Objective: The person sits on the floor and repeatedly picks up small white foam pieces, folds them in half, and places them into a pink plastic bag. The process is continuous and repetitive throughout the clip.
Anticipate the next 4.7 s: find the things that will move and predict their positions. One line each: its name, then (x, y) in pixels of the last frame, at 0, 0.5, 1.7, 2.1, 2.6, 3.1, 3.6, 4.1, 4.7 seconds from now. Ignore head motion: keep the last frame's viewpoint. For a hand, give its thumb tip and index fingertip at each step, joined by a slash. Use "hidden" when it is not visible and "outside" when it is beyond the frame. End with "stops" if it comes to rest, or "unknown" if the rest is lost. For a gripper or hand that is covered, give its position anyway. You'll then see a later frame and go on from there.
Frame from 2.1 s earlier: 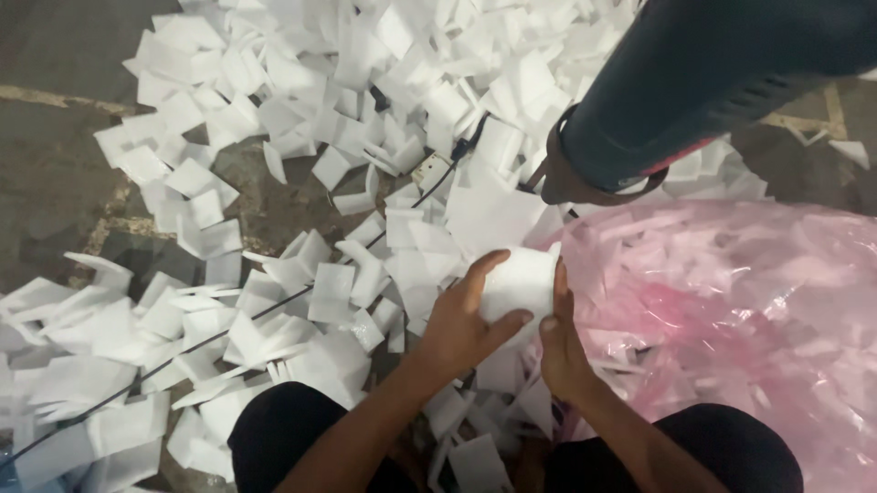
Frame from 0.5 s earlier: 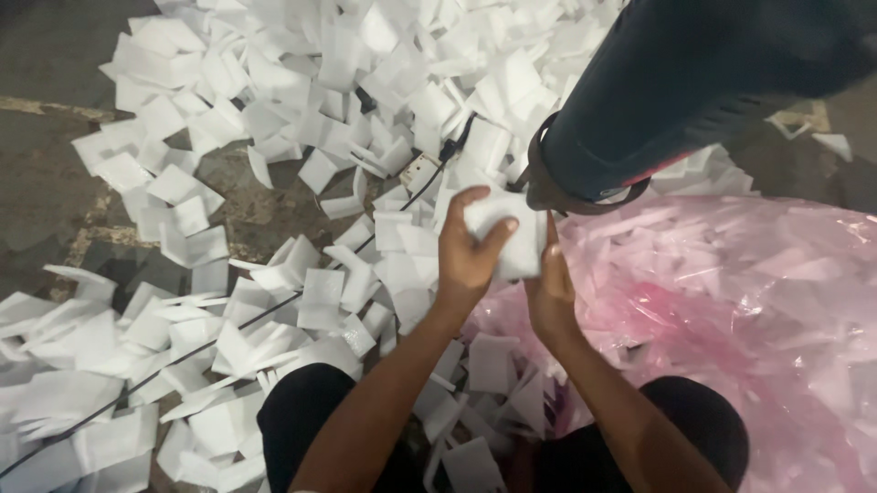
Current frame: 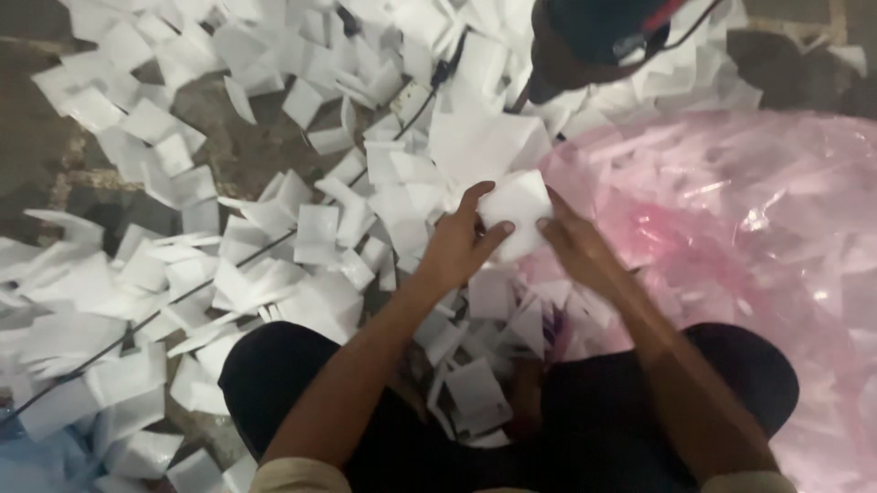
white folded foam piece: hidden hidden (485, 223) (497, 226) (504, 185) (503, 183) (510, 218) (491, 225) (493, 122)
white foam triangle: hidden hidden (558, 211) (540, 207) (547, 153) (543, 144) (560, 187) (532, 217) (541, 135)
left hand: (502, 229)/(485, 191) (477, 292)/(479, 254) (486, 238)/(473, 224) (508, 241)/(483, 192) (512, 161)/(490, 126) (515, 177)/(492, 129) (515, 256)/(499, 193) (501, 206)/(465, 148) (502, 96)/(460, 49)
right hand: (547, 227)/(553, 187) (572, 257)/(568, 248) (577, 242)/(567, 197) (551, 237)/(530, 214) (572, 157)/(527, 154) (549, 173)/(537, 148) (524, 278)/(565, 202) (530, 241)/(533, 195) (561, 130)/(530, 127)

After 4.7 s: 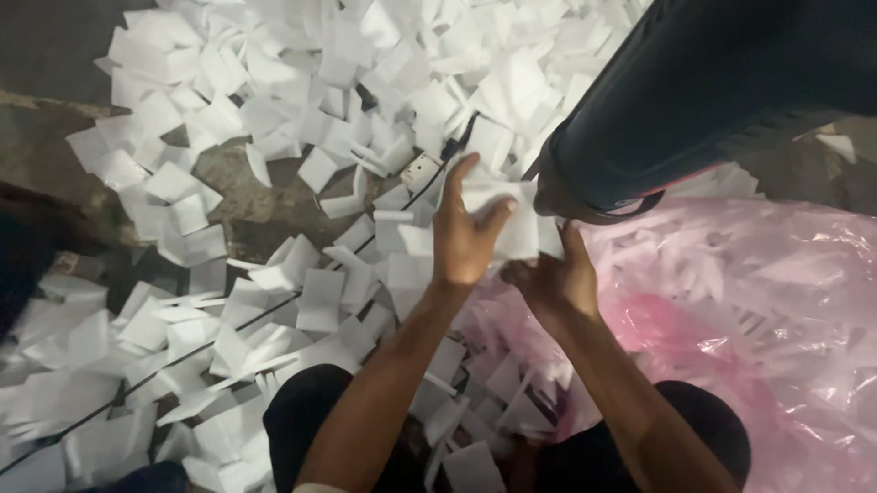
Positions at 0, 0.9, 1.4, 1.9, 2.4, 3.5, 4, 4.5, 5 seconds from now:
white folded foam piece: (502, 219) (506, 296) hidden hidden hidden hidden hidden hidden hidden
white folded foam piece: hidden hidden hidden (457, 340) (496, 323) (501, 303) (473, 306) (493, 329) (509, 332)
white foam triangle: hidden hidden hidden hidden (584, 315) (545, 265) (536, 298) (548, 331) (545, 309)
left hand: (511, 201)/(472, 155) (508, 311)/(477, 252) (424, 358)/(429, 341) (439, 338)/(439, 334) (475, 305)/(483, 279) (508, 291)/(491, 252) (483, 297)/(466, 256) (500, 338)/(490, 290) (519, 366)/(512, 317)
right hand: (568, 228)/(537, 220) (539, 318)/(548, 274) (659, 311)/(655, 297) (584, 372)/(591, 361) (607, 335)/(601, 289) (557, 291)/(522, 280) (559, 297)/(538, 268) (561, 340)/(542, 324) (543, 318)/(558, 277)

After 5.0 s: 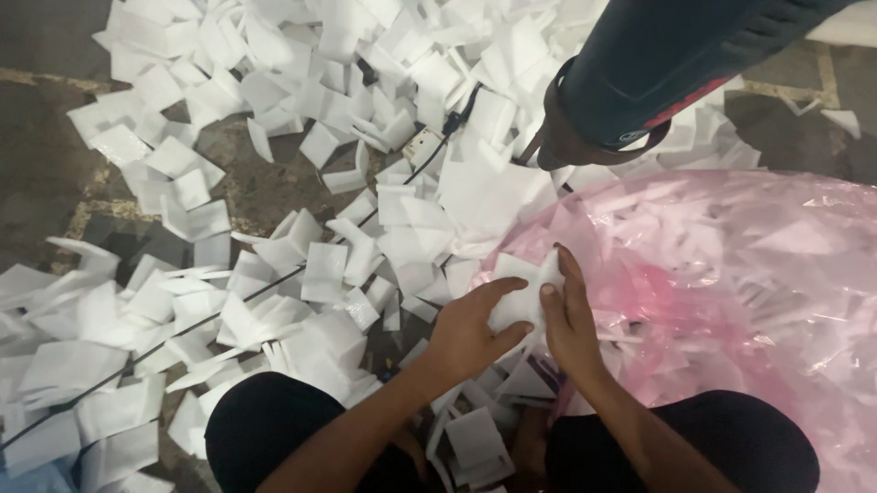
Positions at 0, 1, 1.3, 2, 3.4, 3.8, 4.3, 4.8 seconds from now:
white folded foam piece: (515, 299) (507, 296) (513, 257) (514, 269) (501, 282) (520, 214) (513, 258) (500, 293)
white foam triangle: (550, 278) (545, 260) (551, 221) (552, 227) (535, 283) (556, 219) hidden hidden
left hand: (525, 330)/(518, 285) (512, 289)/(496, 243) (517, 238)/(499, 200) (518, 279)/(500, 223) (500, 263)/(477, 221) (517, 193)/(491, 159) (511, 247)/(489, 206) (499, 284)/(479, 242)
right hand: (548, 287)/(562, 248) (562, 277)/(534, 270) (572, 232)/(540, 223) (551, 259)/(561, 224) (539, 290)/(533, 248) (584, 220)/(553, 200) (556, 281)/(548, 237) (607, 280)/(585, 277)

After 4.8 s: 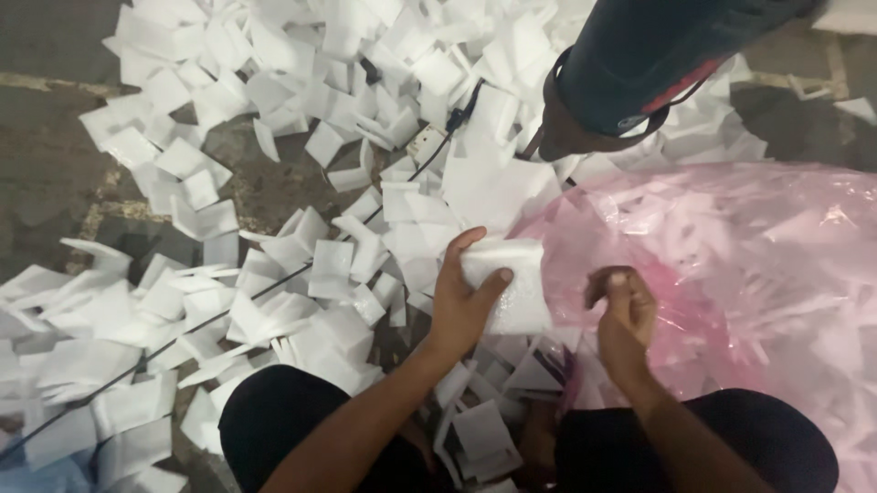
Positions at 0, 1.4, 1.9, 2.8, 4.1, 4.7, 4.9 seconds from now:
white folded foam piece: hidden hidden (530, 297) (504, 299) (508, 284) (508, 281) (519, 232)
white foam triangle: hidden hidden (752, 336) (546, 270) (549, 256) (544, 284) (556, 241)
left hand: (506, 275)/(486, 235) (523, 239)/(521, 199) (512, 290)/(520, 260) (513, 302)/(491, 247) (513, 330)/(495, 249) (510, 272)/(492, 235) (517, 220)/(500, 192)
right hand: (612, 274)/(590, 272) (599, 374)/(602, 340) (768, 316)/(791, 281) (563, 300)/(550, 254) (517, 342)/(555, 264) (548, 295)/(540, 253) (579, 236)/(537, 224)

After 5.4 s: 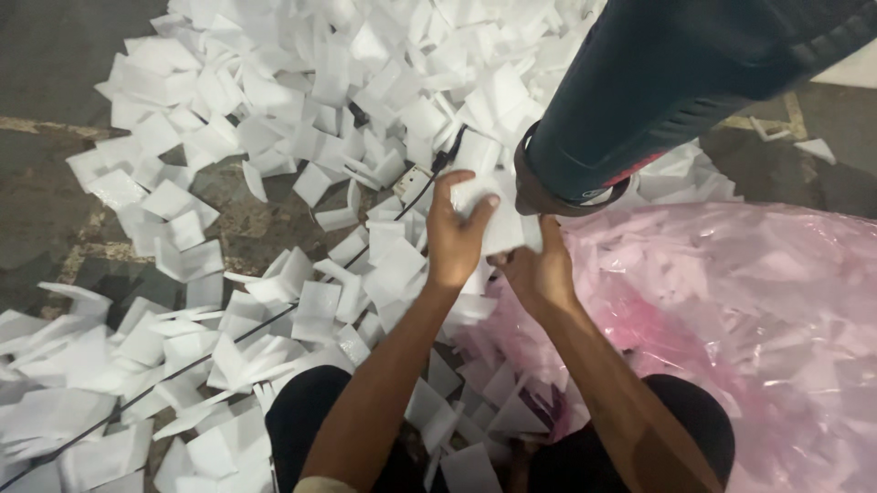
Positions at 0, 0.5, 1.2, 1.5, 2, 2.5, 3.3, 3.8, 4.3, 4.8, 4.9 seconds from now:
white folded foam piece: (499, 219) (490, 309) hidden hidden hidden hidden hidden hidden hidden hidden hidden
white folded foam piece: hidden hidden hidden hidden hidden (548, 342) (543, 328) (512, 336) (495, 337) (501, 290) (500, 271)
white foam triangle: hidden hidden hidden hidden hidden (755, 342) (592, 297) (568, 314) (536, 309) (539, 250) (537, 237)
left hand: (495, 202)/(474, 178) (500, 308)/(482, 274) (466, 311)/(456, 283) (462, 288)/(467, 255) (489, 311)/(492, 273) (483, 329)/(487, 317) (526, 348)/(526, 302) (502, 353)/(475, 278) (502, 346)/(480, 295) (503, 275)/(490, 236) (502, 252)/(490, 216)
right hand: (547, 213)/(506, 214) (510, 328)/(529, 275) outside (658, 398)/(662, 382) (649, 429)/(654, 413) (760, 362)/(769, 328) (609, 314)/(601, 288) (582, 327)/(585, 292) (548, 338)/(544, 287) (563, 260)/(536, 232) (558, 238)/(532, 214)

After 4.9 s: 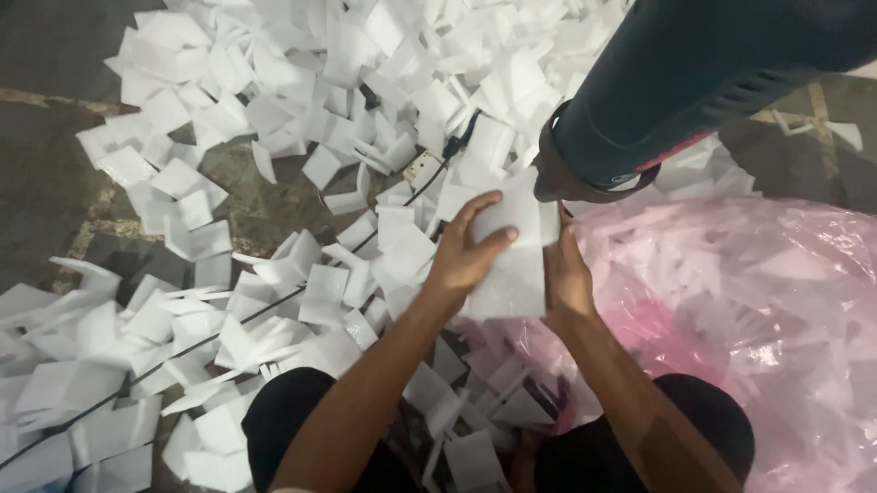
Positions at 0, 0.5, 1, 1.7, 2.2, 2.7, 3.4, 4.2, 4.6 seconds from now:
white folded foam piece: (510, 253) (503, 285) (498, 296) (500, 246) (502, 206) (502, 282) hidden hidden hidden
white foam triangle: (548, 222) (547, 230) (545, 240) (541, 253) (539, 220) hidden hidden hidden hidden
white foam triangle: hidden hidden hidden hidden hidden hidden hidden (596, 366) (680, 318)
left hand: (513, 234)/(501, 198) (513, 287)/(496, 232) (506, 337)/(467, 251) (503, 230)/(470, 184) (509, 186)/(477, 144) (509, 283)/(486, 228) (443, 327)/(455, 307) (524, 320)/(521, 294) (504, 310)/(501, 269)
right hand: (570, 223)/(544, 199) (543, 282)/(548, 235) (520, 335)/(547, 273) (560, 252)/(531, 235) (561, 212)/(528, 198) (522, 315)/(553, 258) (736, 352)/(714, 342) (614, 376)/(607, 347) (707, 330)/(694, 289)

